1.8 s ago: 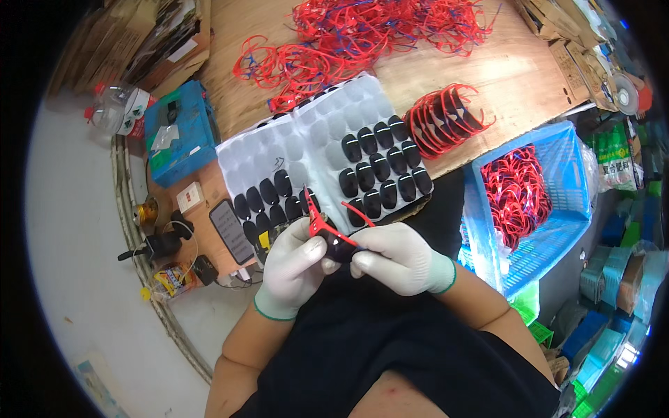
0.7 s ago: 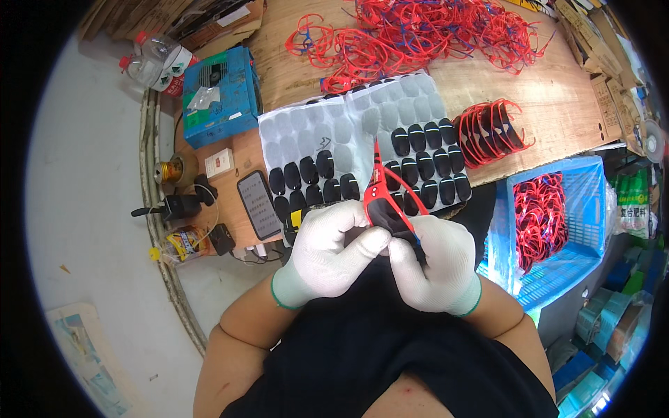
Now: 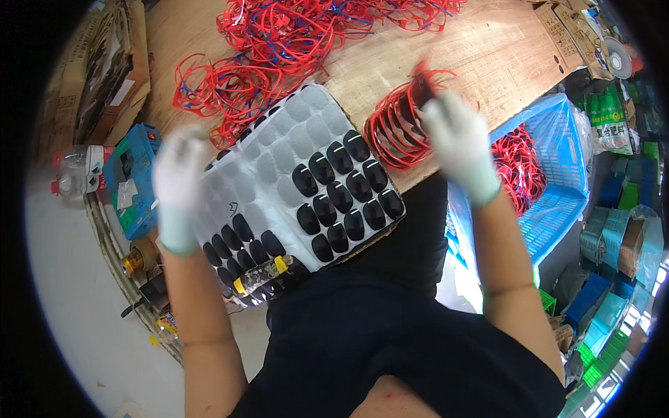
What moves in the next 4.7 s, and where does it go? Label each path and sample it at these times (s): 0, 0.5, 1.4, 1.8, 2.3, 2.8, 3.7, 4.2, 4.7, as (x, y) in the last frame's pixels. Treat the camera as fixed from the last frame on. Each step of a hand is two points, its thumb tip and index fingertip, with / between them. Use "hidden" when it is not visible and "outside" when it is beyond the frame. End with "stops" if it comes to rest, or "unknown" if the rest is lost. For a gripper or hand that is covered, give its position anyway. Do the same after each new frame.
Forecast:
red sunglasses frame: (424, 92) (434, 103) stops
red sunglasses frame: hidden (199, 133) (286, 282) (298, 308) (308, 317) (301, 325) (298, 319) (294, 290) (295, 281)
dark sunglass lens: (356, 145) (356, 145) (303, 304) (302, 315) (308, 326) (300, 333) (298, 329) (313, 322) hidden
dark sunglass lens: (211, 254) (211, 254) (211, 254) (211, 254) (211, 254) (211, 254) (211, 254) (217, 242) (290, 285)
left hand: (198, 146)/(204, 131) (173, 146)/(182, 140) (292, 303)/(297, 284) (299, 328)/(305, 315) (302, 337)/(301, 329) (295, 336)/(293, 338) (296, 337)/(289, 325) (219, 246)/(209, 245) (275, 301)/(282, 289)
right hand: (429, 112)/(427, 113) (437, 93)/(440, 91) (326, 295)/(310, 286) (314, 300)/(310, 266) (327, 307)/(318, 311) (312, 319)/(309, 318) (306, 333)/(297, 302) (332, 327)/(294, 307) (305, 310)/(295, 292)

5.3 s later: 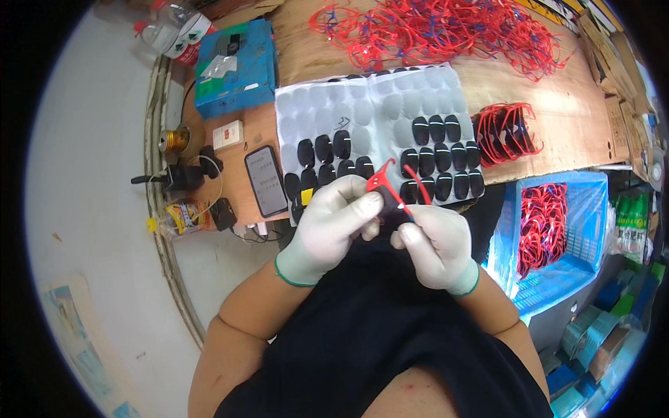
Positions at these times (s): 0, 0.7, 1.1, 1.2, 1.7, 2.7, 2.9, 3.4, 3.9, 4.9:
red sunglasses frame: (395, 199) (405, 189) (404, 185) (401, 187) (397, 189) (496, 147) (556, 123) (522, 132) (530, 128) (530, 128)
red sunglasses frame: hidden hidden hidden hidden hidden hidden (322, 29) (288, 29) (367, 177) (400, 219)
dark sunglass lens: (389, 207) (398, 188) (394, 181) (394, 181) (393, 188) (484, 148) (552, 121) hidden hidden hidden
dark sunglass lens: (453, 127) (453, 127) (453, 127) (453, 127) (453, 127) (453, 127) (453, 127) (453, 127) (450, 129) (408, 221)
left hand: (371, 195)/(380, 198) (394, 203)/(394, 209) (388, 197)/(391, 200) (384, 192)/(395, 194) (379, 200)/(390, 194) (308, 34)/(309, 24) (309, 33)/(311, 17) (297, 50)/(299, 33) (361, 201)/(373, 189) (388, 244)/(397, 239)
right hand: (403, 228)/(393, 221) (403, 214)/(401, 206) (398, 206)/(397, 210) (403, 203)/(395, 212) (409, 195)/(398, 219) (490, 169)/(497, 166) (546, 130)/(547, 131) (529, 128)/(530, 128) (450, 136)/(459, 123) (425, 216)/(421, 188)

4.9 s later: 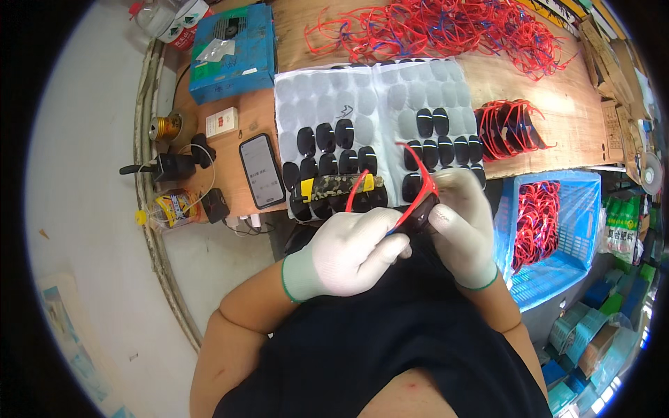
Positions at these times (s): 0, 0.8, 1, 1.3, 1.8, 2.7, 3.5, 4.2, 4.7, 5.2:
red sunglasses frame: (410, 212) (405, 208) (415, 212) (404, 201) (404, 170) (414, 188) (408, 190) (409, 184) (421, 201) (515, 137)
dark sunglass lens: (420, 214) (418, 210) (421, 217) (410, 205) (414, 203) hidden hidden hidden hidden hidden
dark sunglass lens: (306, 141) (306, 141) (306, 141) (306, 141) (304, 142) (391, 198) (406, 203) (400, 183) (415, 207) hidden
left hand: (398, 238)/(406, 233) (400, 224)/(412, 210) (404, 240)/(417, 210) (389, 228)/(397, 197) (308, 145)/(292, 137) (377, 191)/(375, 173) (389, 200)/(391, 197) (394, 199)/(395, 205) (404, 215)/(411, 208) (439, 182)/(440, 180)
right hand: (437, 210)/(432, 181) (425, 228)/(420, 230) (419, 231)/(416, 239) (408, 221)/(411, 207) (419, 230)/(405, 182) (399, 226)/(399, 202) (425, 217)/(418, 227) (406, 210)/(407, 210) (419, 227)/(422, 223) (511, 147)/(513, 153)

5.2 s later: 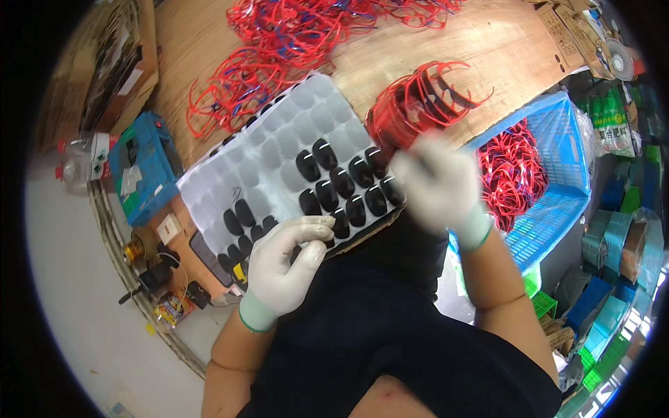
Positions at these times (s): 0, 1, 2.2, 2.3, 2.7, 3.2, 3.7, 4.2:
red sunglasses frame: (402, 144) (436, 92) (448, 96) stops
red sunglasses frame: hidden hidden (237, 85) (213, 98) (237, 270) (209, 280) (291, 297) (301, 319)
dark sunglass lens: (325, 155) (325, 155) (325, 155) (325, 155) (332, 151) (333, 250) (293, 302) (303, 328)
left hand: (320, 246)/(326, 239) (424, 96)/(419, 68) (213, 96)/(221, 87) (192, 130)/(205, 114) (219, 258)/(213, 255) (223, 302)/(204, 257) (303, 322)/(297, 306) (296, 339)/(302, 330)
right hand: (405, 155)/(414, 159) (433, 103)/(433, 98) (468, 113)/(467, 105) (409, 136)/(410, 122) (338, 154)/(341, 136) (331, 253)/(318, 229) (306, 294)/(297, 278) (327, 317)/(307, 311)

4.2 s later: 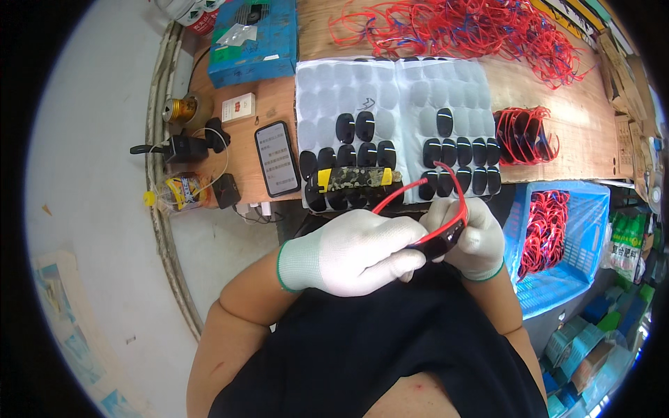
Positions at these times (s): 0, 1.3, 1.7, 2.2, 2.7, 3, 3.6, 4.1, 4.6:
red sunglasses frame: (431, 236) (427, 205) (422, 173) (439, 191) (462, 181) (459, 180) (459, 180) (433, 188) (469, 170)
dark sunglass lens: (441, 242) (429, 213) (429, 206) (443, 222) hidden hidden hidden hidden hidden
dark sunglass lens: (345, 129) (345, 129) (340, 125) (410, 187) (447, 187) (444, 186) (449, 186) (422, 194) (469, 181)
camouflage and yellow utility knife: (355, 178) (355, 178) (355, 178) (360, 177) (365, 176) (366, 175) (364, 190) (333, 189) (333, 189)
left hand: (416, 258)/(419, 252) (407, 235)/(421, 212) (340, 126)/(322, 116) (396, 177)/(398, 159) (350, 189)/(347, 175) (348, 186)/(345, 172) (345, 205)/(346, 192) (390, 214)/(397, 194) (313, 157)/(320, 144)
right hand: (470, 237)/(433, 233) (429, 225)/(439, 192) (428, 237)/(429, 192) (432, 221)/(431, 193) (449, 207)/(447, 194) (446, 208)/(445, 195) (448, 208)/(445, 194) (427, 220)/(423, 215) (473, 198)/(453, 189)

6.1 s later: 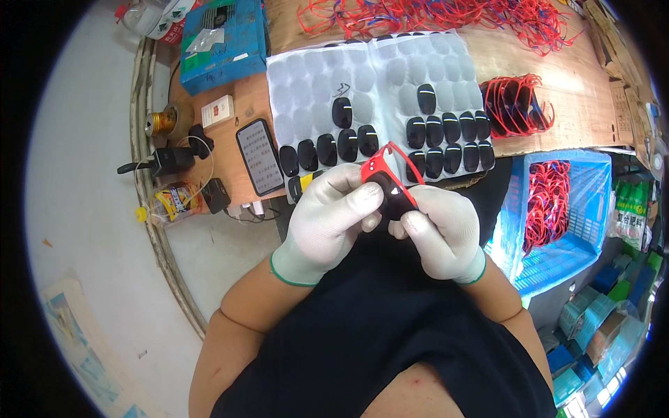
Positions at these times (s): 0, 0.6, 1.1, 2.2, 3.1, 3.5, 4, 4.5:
red sunglasses frame: (397, 186) (394, 187) (413, 176) (434, 166) (460, 166) (526, 139) (529, 107) (549, 90)
red sunglasses frame: hidden hidden hidden hidden hidden hidden (316, 24) outside
dark sunglass lens: (389, 196) (390, 199) (408, 173) (413, 175) (430, 170) (501, 160) hidden hidden
left hand: (371, 186)/(385, 188) (381, 181)/(389, 181) (396, 194)/(392, 195) (409, 175)/(419, 171) (421, 173)/(427, 165) (312, 2)/outside (306, 19)/(297, 15) outside
right hand: (405, 220)/(398, 224) (405, 217)/(396, 208) (410, 202)/(409, 190) (428, 178)/(449, 195) (427, 204)/(427, 194) (495, 175)/(502, 174) (534, 107)/(534, 110) (479, 101)/(480, 89)

